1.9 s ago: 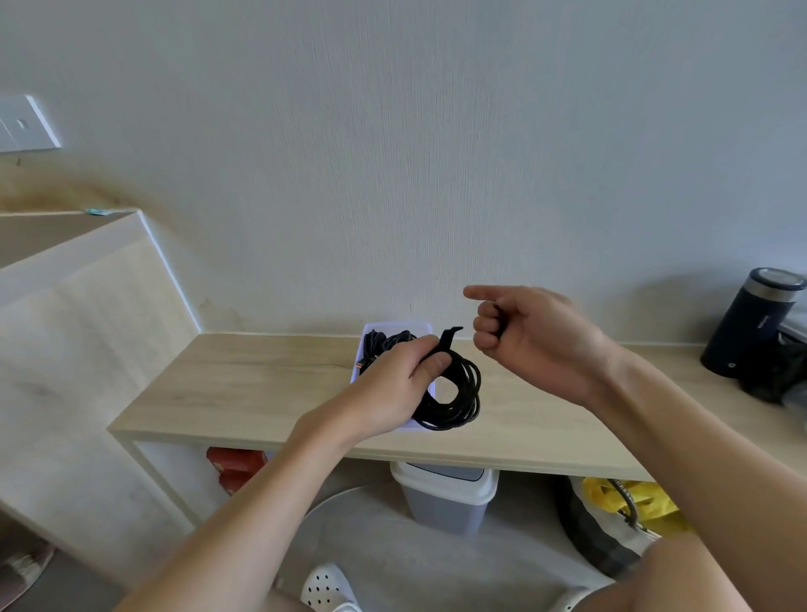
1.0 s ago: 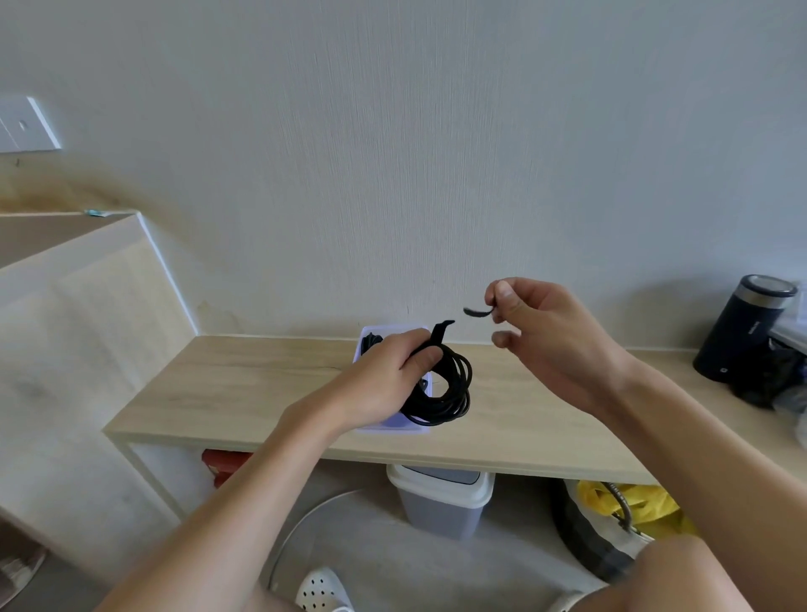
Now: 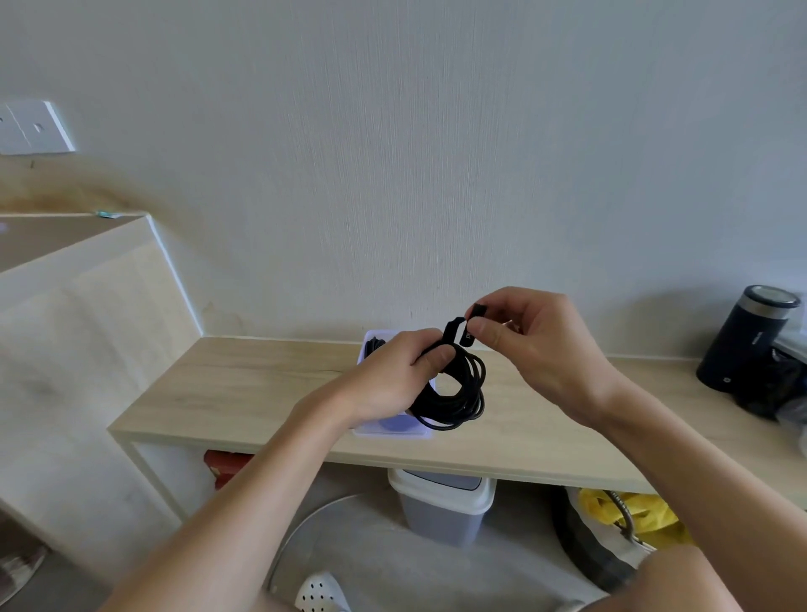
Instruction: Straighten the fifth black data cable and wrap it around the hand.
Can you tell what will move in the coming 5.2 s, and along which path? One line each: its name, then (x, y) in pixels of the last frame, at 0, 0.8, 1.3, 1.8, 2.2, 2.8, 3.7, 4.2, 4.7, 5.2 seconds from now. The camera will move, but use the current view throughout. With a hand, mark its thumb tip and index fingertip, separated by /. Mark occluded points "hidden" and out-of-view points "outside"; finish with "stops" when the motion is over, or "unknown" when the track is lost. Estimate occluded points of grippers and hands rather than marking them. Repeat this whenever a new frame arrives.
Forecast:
coiled black data cable: (448, 387) (454, 391) (446, 390) (442, 387) (443, 387) (447, 389) (461, 397) (475, 390) (470, 405) (470, 402)
small black velcro strap: (473, 324) (478, 309) (510, 290) (476, 297) (482, 331) (487, 315) (484, 321) (489, 322) (498, 331) (497, 323)
left hand: (456, 343)/(450, 365) (460, 350)/(455, 374) (452, 348)/(442, 372) (452, 345)/(441, 369) (456, 343)/(447, 365) (461, 346)/(445, 371) (475, 357)/(475, 374) (490, 348)/(480, 339) (484, 367)/(485, 371) (489, 363)/(479, 364)
right hand: (468, 322)/(466, 325) (473, 308)/(466, 315) (501, 281)/(494, 284) (477, 306)/(465, 313) (478, 313)/(459, 316) (478, 303)/(467, 291) (474, 317)/(472, 310) (479, 336)/(475, 334) (488, 326)/(482, 311) (484, 322)/(481, 304)

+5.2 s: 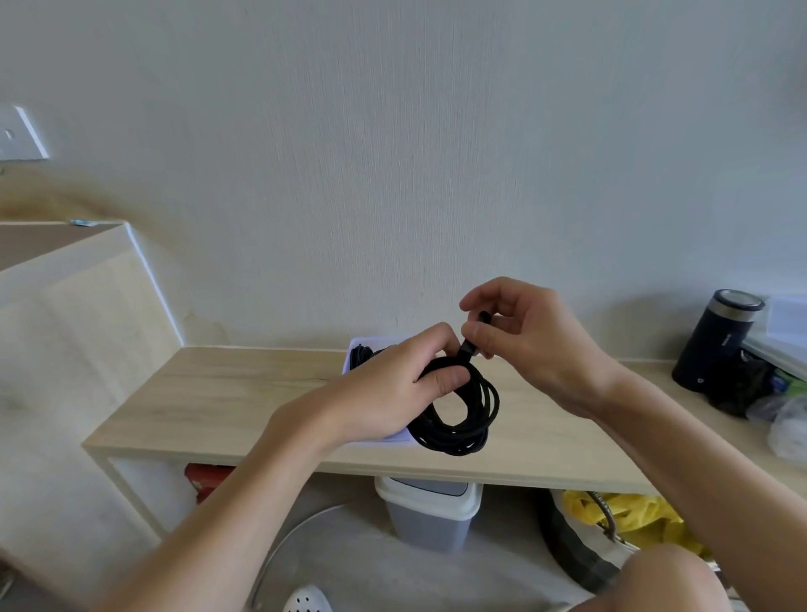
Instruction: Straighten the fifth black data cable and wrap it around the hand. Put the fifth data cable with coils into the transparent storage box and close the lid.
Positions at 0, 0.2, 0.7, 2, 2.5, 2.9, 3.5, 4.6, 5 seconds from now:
coiled black data cable: (453, 408) (455, 397) (463, 397) (455, 375) (396, 354) (379, 350) (388, 360) (366, 397) (361, 401)
left hand: (470, 369)/(461, 370) (468, 357)/(466, 335) (467, 362)/(471, 352) (452, 346)/(457, 335) (396, 328)/(391, 321) (377, 333)/(381, 346) (382, 349)/(376, 363) (357, 398)/(356, 387) (348, 410)/(346, 397)
right hand: (465, 328)/(462, 311) (459, 332)/(463, 289) (453, 343)/(453, 311) (441, 315)/(420, 355) (383, 309)/(380, 332) (389, 322)/(379, 344) (402, 347)/(400, 357) (369, 391)/(369, 374) (363, 401)/(365, 392)

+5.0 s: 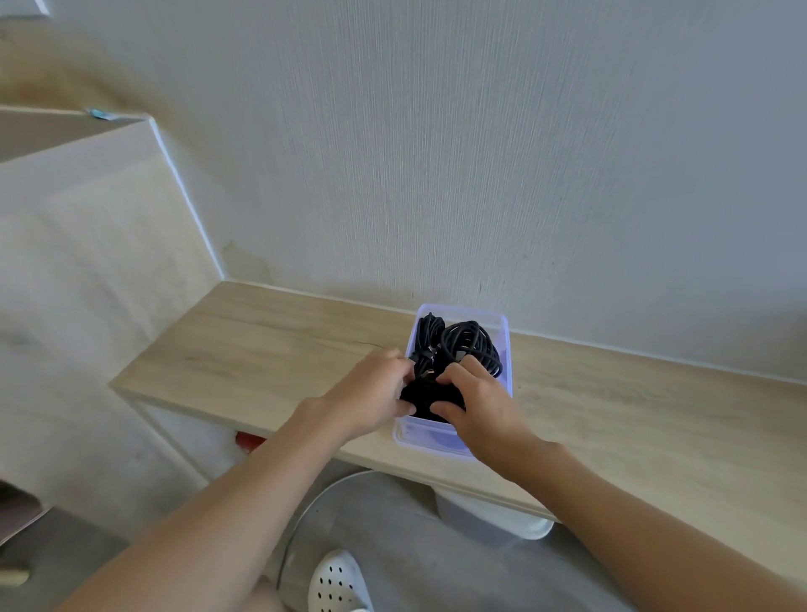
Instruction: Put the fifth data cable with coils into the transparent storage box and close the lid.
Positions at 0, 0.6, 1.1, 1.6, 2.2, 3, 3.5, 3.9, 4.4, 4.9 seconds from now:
coiled black data cable: (431, 396) (432, 398) (436, 398) (433, 397) (441, 396) (455, 394) (572, 404) (590, 436) stops
transparent plastic storage box: (455, 381) (455, 381) (455, 381) (455, 381) (455, 381) (456, 378) (572, 378) (611, 417) (574, 413) (574, 413)
transparent plastic lid: hidden hidden hidden hidden hidden hidden (443, 391) (443, 391) (436, 385) (465, 326)
left hand: (413, 406)/(411, 386) (406, 380)/(408, 388) (415, 384)/(419, 391) (402, 377)/(416, 379) (408, 393)/(420, 367) (398, 387)/(411, 387) (499, 392)/(516, 388) (504, 407)/(512, 398) (473, 443)/(457, 436) (454, 294)/(461, 317)
right hand: (435, 400)/(439, 388) (435, 393)/(437, 393) (448, 394)/(453, 405) (449, 387)/(444, 392) (447, 381)/(441, 390) (508, 400)/(516, 395) (634, 408)/(644, 409) (665, 444)/(688, 451) (637, 433)/(643, 442) (657, 414)/(648, 421)

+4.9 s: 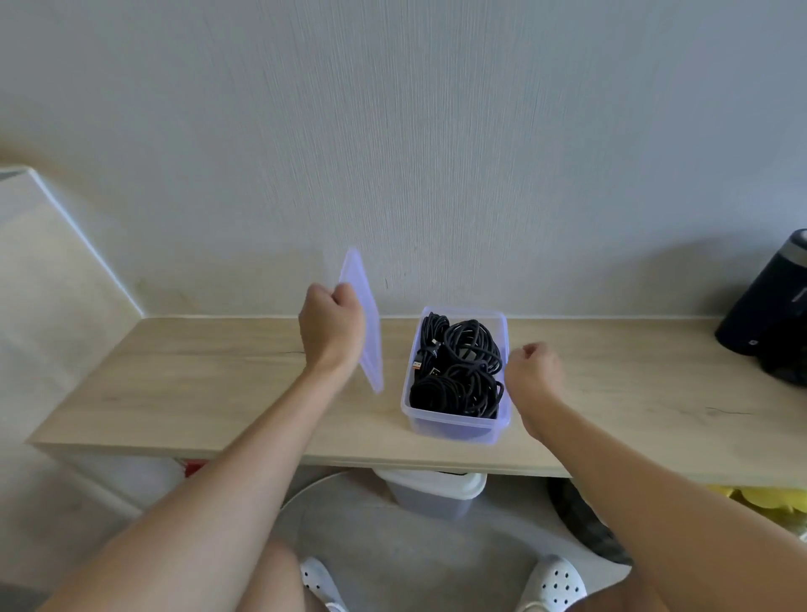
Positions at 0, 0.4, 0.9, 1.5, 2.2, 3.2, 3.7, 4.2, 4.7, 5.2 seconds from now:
transparent plastic storage box: (458, 376) (458, 376) (458, 376) (458, 376) (458, 376) (458, 376) (458, 376) (453, 371) (430, 358) (418, 347)
transparent plastic lid: (361, 318) (466, 310) (459, 358) (457, 361) (457, 368) (452, 378) (450, 379) (452, 378) (432, 357) (425, 345)
left hand: (333, 290)/(340, 309) (384, 336)/(398, 348) (405, 376)/(399, 385) (408, 372)/(401, 380) (417, 358)/(414, 362) (409, 325)/(412, 357) (407, 320)/(414, 329) (400, 309)/(404, 336) (353, 341)/(343, 343) (387, 332)/(376, 319)
right hand: (524, 361)/(517, 369) (521, 318)/(508, 335) (504, 359)/(509, 366) (504, 364)/(498, 370) (507, 378)/(513, 362) (501, 342)/(495, 354) (495, 338)/(497, 332) (482, 325)/(482, 327) (452, 353)/(465, 341) (439, 329)/(450, 308)

